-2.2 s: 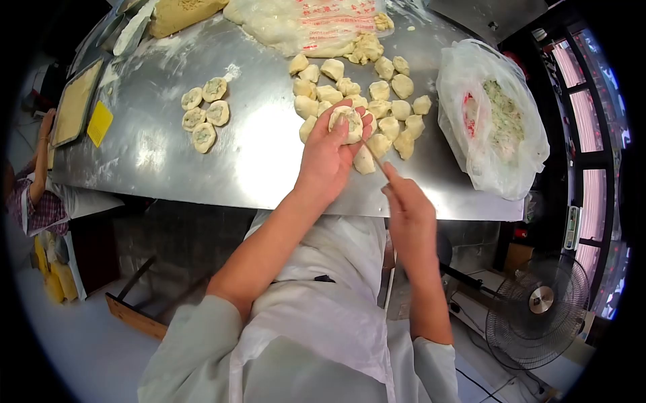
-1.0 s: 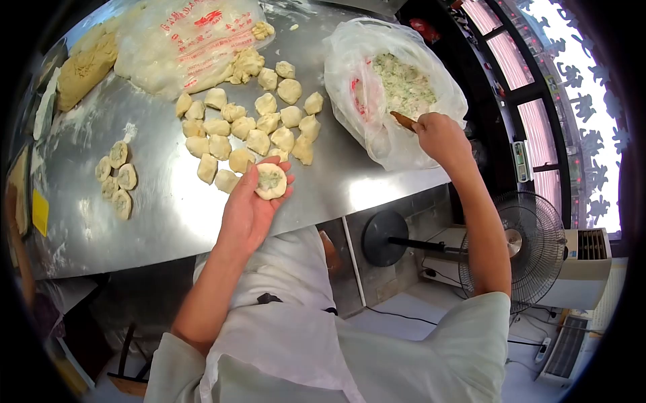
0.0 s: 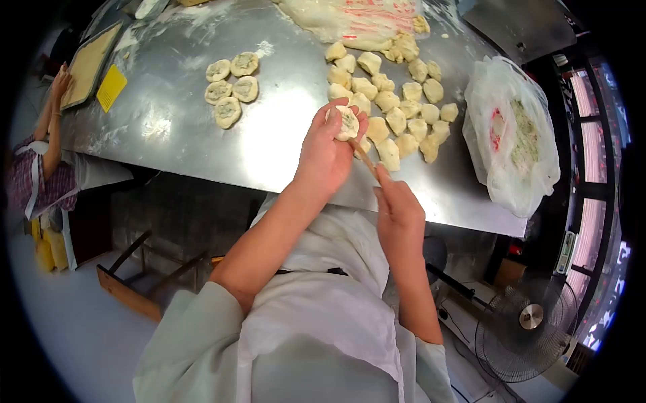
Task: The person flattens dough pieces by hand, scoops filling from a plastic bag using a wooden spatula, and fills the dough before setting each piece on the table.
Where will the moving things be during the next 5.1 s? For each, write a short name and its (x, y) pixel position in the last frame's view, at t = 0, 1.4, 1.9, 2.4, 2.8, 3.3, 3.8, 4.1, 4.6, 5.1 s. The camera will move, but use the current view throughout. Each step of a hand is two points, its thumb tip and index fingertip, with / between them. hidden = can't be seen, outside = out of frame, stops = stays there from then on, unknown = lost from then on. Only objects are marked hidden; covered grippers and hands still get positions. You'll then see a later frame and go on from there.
wooden spatula: (365, 159) (383, 195) (370, 188) (391, 176) (504, 173) (532, 132) (527, 135) (521, 143) (525, 131) (522, 144)
dough piece: (345, 123) (273, 75) stops
dough piece: (339, 93) (341, 94) (305, 140) (300, 147) (298, 152) (396, 178) (394, 192) (395, 195) (389, 196) (402, 199)
left hand: (334, 108)/(346, 101) (346, 95)/(332, 86) (300, 126)/(293, 102) (329, 137)/(320, 107) (299, 151)/(294, 136) (408, 177)/(411, 168) (406, 190)/(409, 183) (406, 189)/(411, 186) (398, 188)/(404, 186) (411, 191)/(416, 188)
right hand: (380, 194)/(383, 164) (381, 218)/(384, 198) (371, 211)/(372, 191) (388, 201)/(391, 182) (503, 197)/(503, 180) (541, 145)/(542, 145) (534, 145)/(536, 148) (528, 155)/(530, 157) (531, 144)/(531, 145) (528, 152)/(530, 156)

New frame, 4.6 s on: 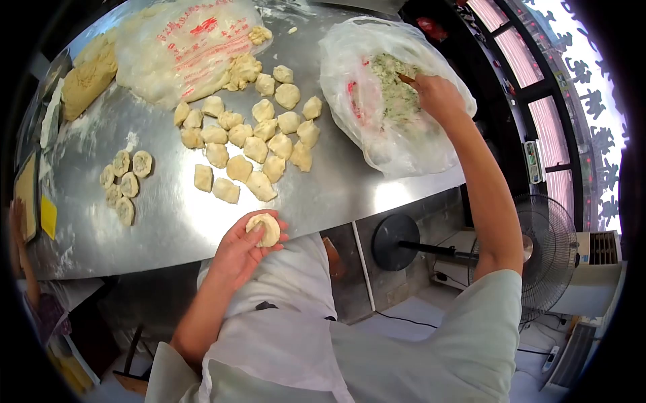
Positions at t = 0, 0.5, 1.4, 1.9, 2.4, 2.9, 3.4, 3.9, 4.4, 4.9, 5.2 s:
wooden spatula: (408, 80) (405, 96) (223, 199) (203, 204) (237, 220) (255, 218) (247, 220) (261, 203) (329, 179) (427, 76) (427, 66)
dough piece: (263, 230) (279, 226) (209, 178) (200, 197) (142, 197) stops
dough piece: (203, 177) (203, 177) (203, 177) (203, 177) (203, 177) (202, 183) (177, 223) (188, 228) (198, 233) (269, 214) (269, 225)
left hand: (261, 223)/(274, 214) (277, 218)/(291, 209) (192, 176)/(200, 161) (179, 199)/(188, 180) (136, 215)/(143, 206) (206, 192)/(200, 171) (165, 204)/(147, 183) (205, 204)/(193, 182) (201, 232)/(192, 231) (267, 211)/(276, 199) (270, 223)/(278, 210)
right hand: (420, 90)/(422, 90) (416, 101)/(422, 103) (257, 226)/(239, 201) (239, 235)/(217, 206) (252, 241)/(242, 220) (265, 244)/(259, 223) (253, 240)/(249, 221) (268, 230)/(266, 208) (339, 210)/(336, 181) (446, 91)/(446, 88) (437, 74)/(435, 72)

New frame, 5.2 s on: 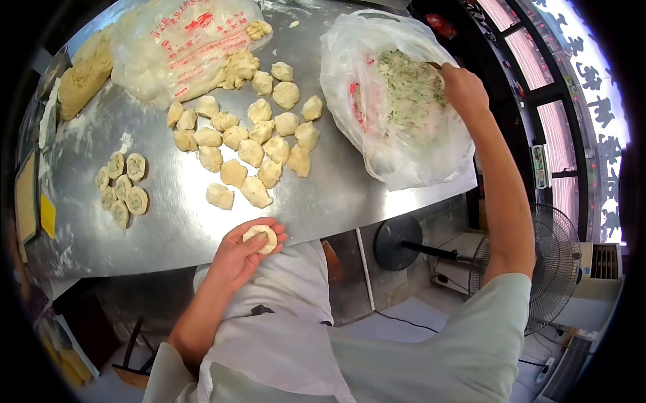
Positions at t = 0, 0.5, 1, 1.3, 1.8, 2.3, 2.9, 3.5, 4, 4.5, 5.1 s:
wooden spatula: (437, 66) (419, 87) (420, 67) (419, 77) (423, 99) (264, 171) (221, 205) (188, 206) (198, 225) (210, 241) (240, 250)
dough piece: (260, 239) (249, 243) (247, 241) (256, 238) (254, 240) (229, 176) (182, 203) (173, 208) (145, 234) (122, 232) (102, 229)
left hand: (263, 234)/(272, 220) (250, 237)/(262, 222) (247, 236)/(261, 221) (258, 231)/(271, 219) (248, 229)/(266, 219) (201, 159)/(233, 143) (178, 195)/(183, 173) (156, 199)/(171, 181) (133, 230)/(137, 214) (94, 221)/(85, 213) (164, 127)/(164, 111)
right hand: (448, 75)/(446, 73) (438, 98)/(434, 97) (435, 76)/(434, 74) (437, 86)/(433, 83) (430, 102)/(434, 105) (291, 201)/(278, 170) (234, 233)/(226, 210) (220, 239)/(198, 212) (223, 252)/(206, 231) (228, 261)/(214, 242) (254, 267)/(244, 248)

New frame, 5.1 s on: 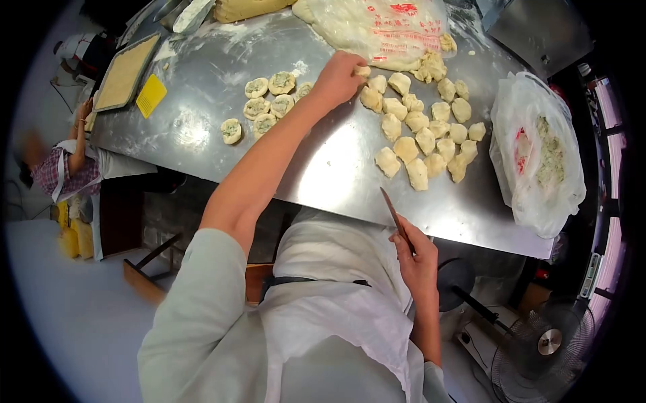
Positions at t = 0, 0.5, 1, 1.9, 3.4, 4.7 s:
wooden spatula: (395, 216) (394, 200) (416, 199) (566, 170) (547, 169) (564, 170)
dough piece: (361, 71) (342, 172) (365, 171) (404, 171) (406, 191) (412, 178)
left hand: (359, 77)/(364, 64) (337, 172)/(342, 146) (372, 170)/(361, 132) (407, 168)/(413, 156) (407, 190)/(418, 181) (404, 160)/(418, 161)
right hand: (398, 236)/(400, 215) (398, 224)/(399, 204) (414, 224)/(417, 203) (568, 193)/(569, 183) (553, 181)/(555, 183) (569, 186)/(570, 186)

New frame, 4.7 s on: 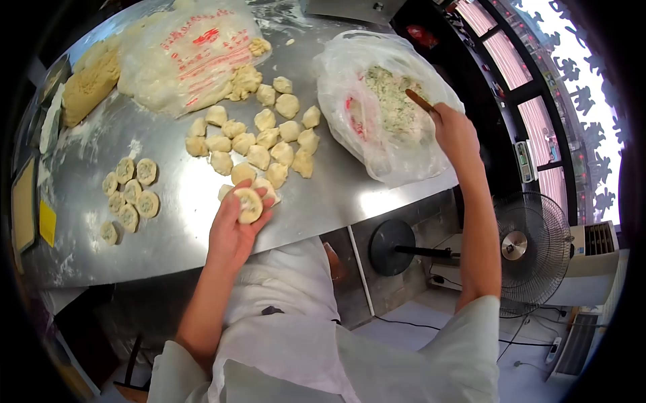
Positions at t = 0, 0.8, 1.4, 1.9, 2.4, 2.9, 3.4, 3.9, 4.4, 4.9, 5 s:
wooden spatula: (421, 102) (403, 116) (247, 178) (231, 206) (263, 205) (283, 220) (272, 219) (272, 222) (253, 221) (263, 219) (293, 198)
dough piece: (247, 205) (236, 220) (235, 169) (199, 187) (170, 184) (148, 164) (132, 148) stops
dough piece: (197, 145) (197, 145) (197, 145) (197, 145) (197, 145) (197, 145) (172, 164) (185, 190) (199, 213) (182, 215) (199, 224)
left hand: (230, 194)/(250, 184) (211, 209)/(239, 198) (202, 166)/(226, 151) (182, 187)/(187, 170) (147, 185)/(156, 174) (164, 135)/(158, 122) (171, 167)/(163, 154) (204, 193)/(189, 166) (193, 206)/(188, 181) (174, 211)/(178, 198) (191, 219)/(199, 206)
right hand: (434, 113)/(437, 113) (416, 119)/(419, 120) (275, 208)/(259, 179) (248, 232)/(237, 209) (271, 229)/(263, 221) (288, 245)/(280, 235) (279, 243)/(273, 242) (279, 243)/(272, 243) (264, 241)/(255, 234) (274, 242)/(263, 230) (306, 222)/(296, 207)

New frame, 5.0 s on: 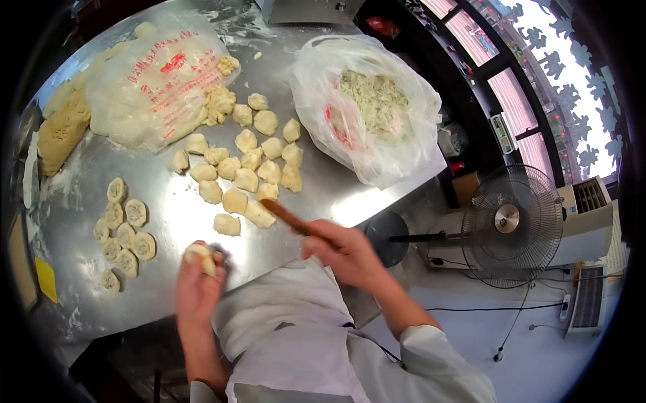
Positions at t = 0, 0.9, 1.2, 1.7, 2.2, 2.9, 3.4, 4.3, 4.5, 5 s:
wooden spatula: (293, 220) (393, 83) (389, 87) (373, 112) (246, 215) (398, 105) (392, 111) (379, 122) (383, 117) (299, 200)
dough piece: (202, 259) (298, 243) (290, 240) (266, 207) (237, 197) (252, 215) (268, 218) (263, 224) (267, 229) (245, 208)
left hand: (192, 256)/(198, 242) (295, 236)/(303, 226) (283, 233)/(295, 223) (256, 200)/(268, 185) (211, 200)/(225, 182) (258, 219)/(251, 195) (272, 217)/(270, 198) (243, 217)/(262, 204) (245, 219)/(265, 207) (222, 201)/(240, 187)
right hand: (310, 241)/(297, 228) (412, 92)/(409, 91) (406, 93)/(406, 93) (384, 119)/(383, 128) (281, 241)/(262, 217) (420, 124)/(416, 119) (393, 117)/(392, 120) (388, 130)/(388, 133) (393, 126)/(392, 133) (316, 216)/(308, 207)

